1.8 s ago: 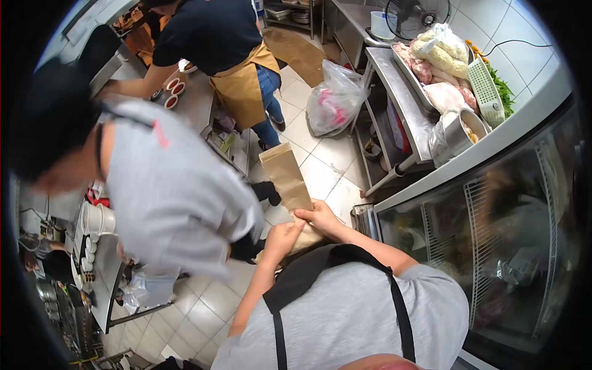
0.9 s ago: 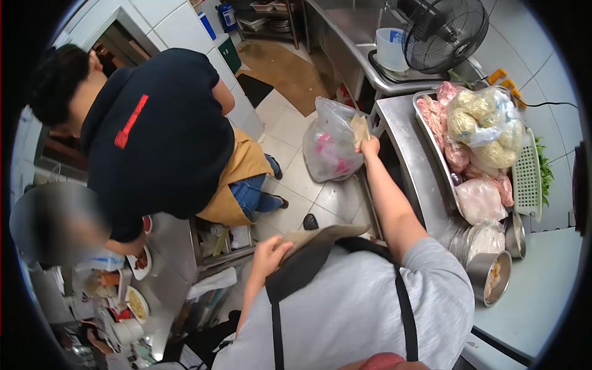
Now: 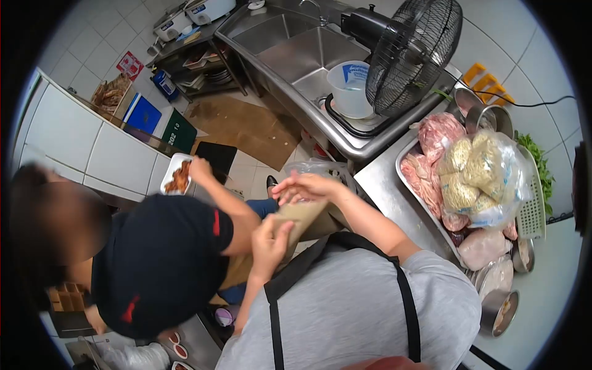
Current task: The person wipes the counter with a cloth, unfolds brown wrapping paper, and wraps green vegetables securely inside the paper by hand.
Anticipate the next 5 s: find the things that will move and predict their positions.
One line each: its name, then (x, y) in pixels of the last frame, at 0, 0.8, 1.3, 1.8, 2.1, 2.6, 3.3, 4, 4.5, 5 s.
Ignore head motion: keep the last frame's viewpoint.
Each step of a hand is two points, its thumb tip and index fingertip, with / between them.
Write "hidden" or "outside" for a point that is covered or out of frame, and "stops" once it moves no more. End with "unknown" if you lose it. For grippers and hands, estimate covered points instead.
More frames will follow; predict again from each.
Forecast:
large brown wrapping paper: (298, 222) outside (324, 351) (198, 233) (189, 190) (179, 106) (191, 53) (183, 33) (208, 22) (217, 18)
chrome gooseneck faucet: (316, 9) (316, 9) (316, 9) (316, 9) (316, 9) (316, 9) (316, 9) (329, 20) (327, 20) (299, 4)
left hand: (291, 224)/(288, 223) outside (304, 358)/(307, 359) (188, 236)/(182, 230) (176, 196)/(172, 192) (168, 108)/(168, 106) (178, 57)/(178, 58) (175, 31)/(176, 32) (197, 16)/(197, 17) (207, 12)/(207, 13)
right hand: (296, 178)/(281, 192) outside (336, 349)/(332, 342) (217, 229)/(208, 226) (206, 189)/(195, 185) (194, 99)/(185, 98) (201, 41)/(202, 38) (333, 21)/(339, 17) (325, 28)/(329, 26) (301, 3)/outside

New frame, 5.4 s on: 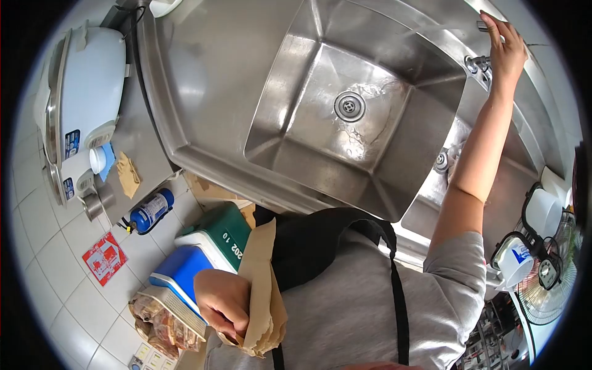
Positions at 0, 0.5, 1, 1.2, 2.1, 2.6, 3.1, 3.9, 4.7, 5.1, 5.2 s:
large brown wrapping paper: (262, 291) (263, 283) (273, 281) (276, 279) (274, 245) (253, 276) (199, 311) outside outside outside outside
chrome gooseneck faucet: (490, 44) (499, 50) (499, 51) (497, 56) stops
left hand: (235, 337)/(233, 332) (236, 331)/(234, 325) (247, 328)/(244, 323) (248, 328)/(244, 322) (245, 292)/(244, 293) (225, 323)/(224, 319) (196, 286)/(188, 287) outside outside outside outside
right hand: (488, 22)/(486, 13) (519, 72)/(519, 68) (485, 94)/(487, 93) (486, 94)/(486, 93) (497, 105)/(494, 98) (523, 88)/(515, 81) (228, 297)/(216, 292) (245, 351)/(250, 352) outside outside outside

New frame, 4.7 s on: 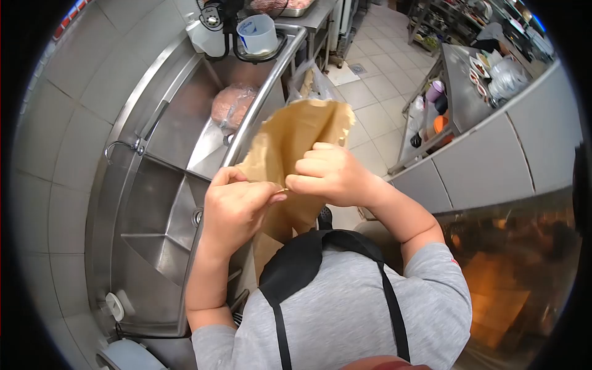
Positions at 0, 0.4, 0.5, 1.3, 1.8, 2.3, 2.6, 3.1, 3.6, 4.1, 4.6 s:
large brown wrapping paper: (294, 157) (247, 117) (218, 126) outside outside outside outside outside outside outside outside
tan wiping cloth: outside outside outside (180, 360) (164, 342) (151, 304) stops
left hand: (282, 195)/(273, 192) (226, 128)/(223, 126) (220, 138)/(214, 135) outside outside outside outside outside outside outside outside
right hand: (301, 189)/(296, 184) (285, 88)/(274, 73) (254, 130)/(226, 111) outside (178, 353)/(170, 355) (141, 346)/(139, 347) outside outside (156, 328)/(158, 332) outside outside/(180, 368)

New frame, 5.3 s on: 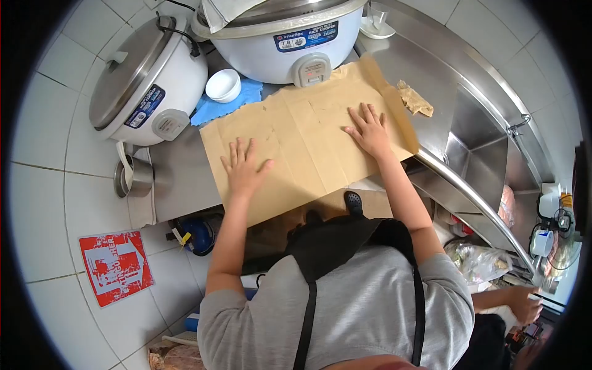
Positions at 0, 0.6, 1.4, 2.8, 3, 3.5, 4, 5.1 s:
large brown wrapping paper: (305, 141) (325, 134) (353, 132) stops
left hand: (273, 163)/(254, 141) (260, 161)/(241, 143) (474, 192)/(476, 188) unknown
right hand: (348, 128)/(355, 109) (384, 126)/(392, 111) (561, 198)/(560, 193) unknown

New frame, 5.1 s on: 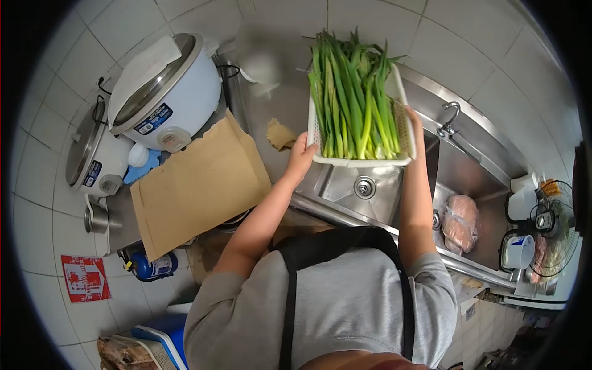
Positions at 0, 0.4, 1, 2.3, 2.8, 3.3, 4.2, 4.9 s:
white plastic basket: (361, 116) (320, 103) (320, 109) stops
large bunch of green leeks: (356, 102) (319, 92) (320, 94) (326, 63) (323, 88) (326, 87) (297, 58) (190, 166)
loose thin green leeks: (326, 102) (294, 94) stops
left hand: (316, 144)/(317, 134) (298, 116)/(283, 102) (318, 97)/(298, 112) (329, 69)/(318, 67) (321, 104)/(312, 98) (336, 89)/(320, 104) (288, 57)/(280, 60) (182, 178)/(184, 180)
right hand: (407, 108)/(396, 105) (360, 94)/(362, 89) (324, 93)/(332, 107) (340, 72)/(341, 65) (328, 93)/(344, 96) (327, 85)/(326, 99) (292, 55)/(290, 56) (192, 177)/(195, 178)

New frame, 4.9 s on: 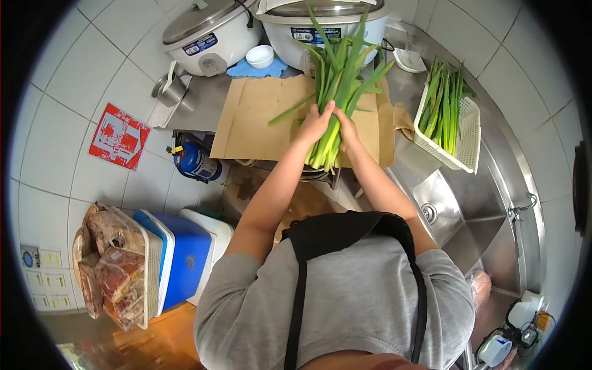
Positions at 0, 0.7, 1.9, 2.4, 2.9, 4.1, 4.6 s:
large brown wrapping paper: (287, 120) (292, 123) (285, 130) (284, 131) (277, 127) (315, 135) (303, 135)
large bunch of green leeks: (337, 97) (339, 109) (347, 127) (348, 126) (333, 129) (356, 137) (339, 136)
small bunch of green leeks: (450, 111) (450, 111) (453, 111) (468, 113) (375, 103) (359, 132) (342, 131)
left hand: (328, 101)/(318, 104) (300, 153)/(306, 153) (305, 159)/(308, 156) (306, 160)/(310, 157) (293, 164)/(298, 162) (341, 140)/(338, 130) (304, 137)/(303, 132)
right hand: (335, 107)/(329, 110) (341, 109)/(333, 114) (440, 130)/(454, 129) (460, 122)/(459, 123) (359, 123)/(362, 118) (333, 131)/(337, 129) (316, 136)/(317, 134)

